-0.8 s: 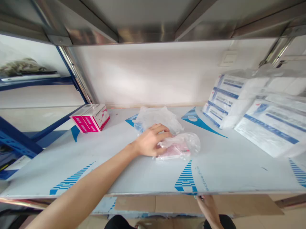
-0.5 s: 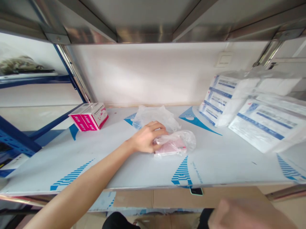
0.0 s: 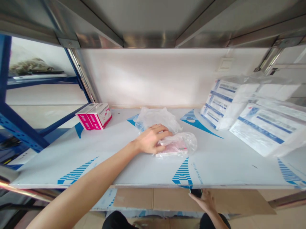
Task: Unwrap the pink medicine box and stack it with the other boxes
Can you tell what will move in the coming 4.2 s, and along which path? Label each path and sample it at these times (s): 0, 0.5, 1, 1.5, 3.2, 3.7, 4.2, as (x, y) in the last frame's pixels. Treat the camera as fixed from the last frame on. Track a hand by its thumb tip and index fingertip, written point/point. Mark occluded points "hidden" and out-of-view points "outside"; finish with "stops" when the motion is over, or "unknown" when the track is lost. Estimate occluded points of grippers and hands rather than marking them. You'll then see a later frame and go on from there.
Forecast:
pink medicine box: (172, 148) (172, 148) (172, 148) (172, 148) (172, 148) (172, 148) (179, 147)
clear plastic bag: (182, 143) (182, 143) (182, 144) (180, 141) (179, 139) (183, 150) (182, 157)
left hand: (165, 145)/(173, 137) (165, 144)/(173, 136) (166, 145)/(172, 139) (161, 138)/(166, 135) (165, 132)/(169, 130) (174, 150)/(171, 156) (176, 157)/(176, 142)
right hand: (191, 191)/(198, 188) (184, 193)/(188, 188) (181, 190)/(186, 185) (192, 153)/(189, 155) unknown

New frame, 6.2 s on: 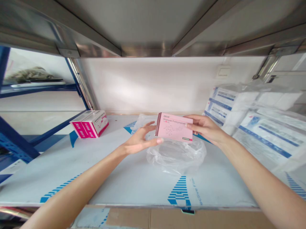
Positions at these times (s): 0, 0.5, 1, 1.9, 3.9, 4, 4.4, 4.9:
pink medicine box: (175, 127) (156, 122) (86, 116) (85, 116) (112, 134) (112, 134) (112, 134) hidden
stack of magenta and white boxes: (90, 125) (90, 125) (90, 125) (90, 125) (89, 131) (89, 130) (89, 131) (86, 129)
right hand: (185, 127)/(179, 120) (167, 123)/(167, 112) (90, 126)/(95, 109) (86, 125)/(94, 109) (93, 117)/(94, 116) stops

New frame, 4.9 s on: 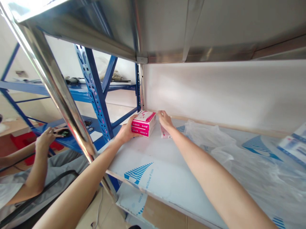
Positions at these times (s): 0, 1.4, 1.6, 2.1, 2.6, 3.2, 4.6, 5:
clear plastic bag: (246, 175) (246, 175) (246, 175) (246, 175) (285, 216) (244, 125) (247, 163) (248, 168)
left hand: (143, 134)/(137, 115) (148, 128)/(138, 111) (160, 129)/(162, 117) (234, 163)/(231, 162) (263, 168)/(260, 170) (229, 143)/(233, 139) (243, 152)/(257, 139) (242, 140)/(225, 129)

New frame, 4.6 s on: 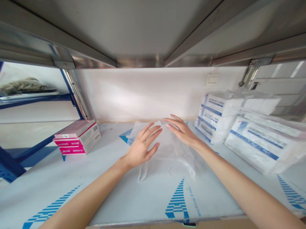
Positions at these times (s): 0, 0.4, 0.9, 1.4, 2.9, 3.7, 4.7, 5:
clear plastic bag: (167, 149) (168, 154) (174, 152) (180, 155) (157, 142) (158, 141) (150, 124) (152, 133)
spare clear plastic bag: (140, 131) (140, 131) (140, 131) (140, 131) (140, 131) (143, 134) (147, 126) (148, 134)
left hand: (157, 143)/(163, 130) (156, 133)/(151, 126) (162, 145)/(156, 137) (158, 142)/(153, 147) (139, 163)/(154, 154) (151, 175)/(163, 170) (135, 119)/(134, 111) (138, 124)/(136, 119)
right hand: (168, 126)/(163, 122) (167, 126)/(166, 123) (167, 125)/(167, 127) (178, 120)/(179, 122) (176, 126)/(178, 125) (175, 132)/(175, 127) (160, 103)/(157, 99) (159, 116)/(154, 116)

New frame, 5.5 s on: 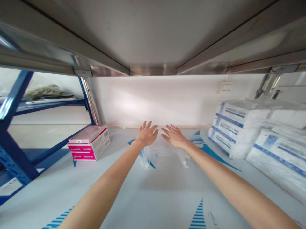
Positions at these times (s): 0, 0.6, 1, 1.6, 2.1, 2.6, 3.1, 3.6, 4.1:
clear plastic bag: (164, 151) (162, 149) (162, 145) stops
pink medicine box wrapped in clear plastic: (289, 132) (289, 132) (289, 132) (289, 132) outside (219, 167) (175, 183) (176, 189) (177, 190)
left hand: (156, 131)/(157, 126) (158, 138)/(155, 133) (154, 130)/(156, 128) (222, 172)/(221, 161) outside/(301, 182) (195, 139)/(198, 141) (180, 178)/(181, 169) (175, 188)/(173, 187) (173, 186)/(172, 181)
right hand: (162, 134)/(161, 129) (162, 138)/(161, 134) (179, 134)/(175, 135) (248, 182)/(235, 168) outside (229, 141)/(223, 140) (186, 172)/(184, 172) (181, 182)/(188, 183) (192, 182)/(198, 185)

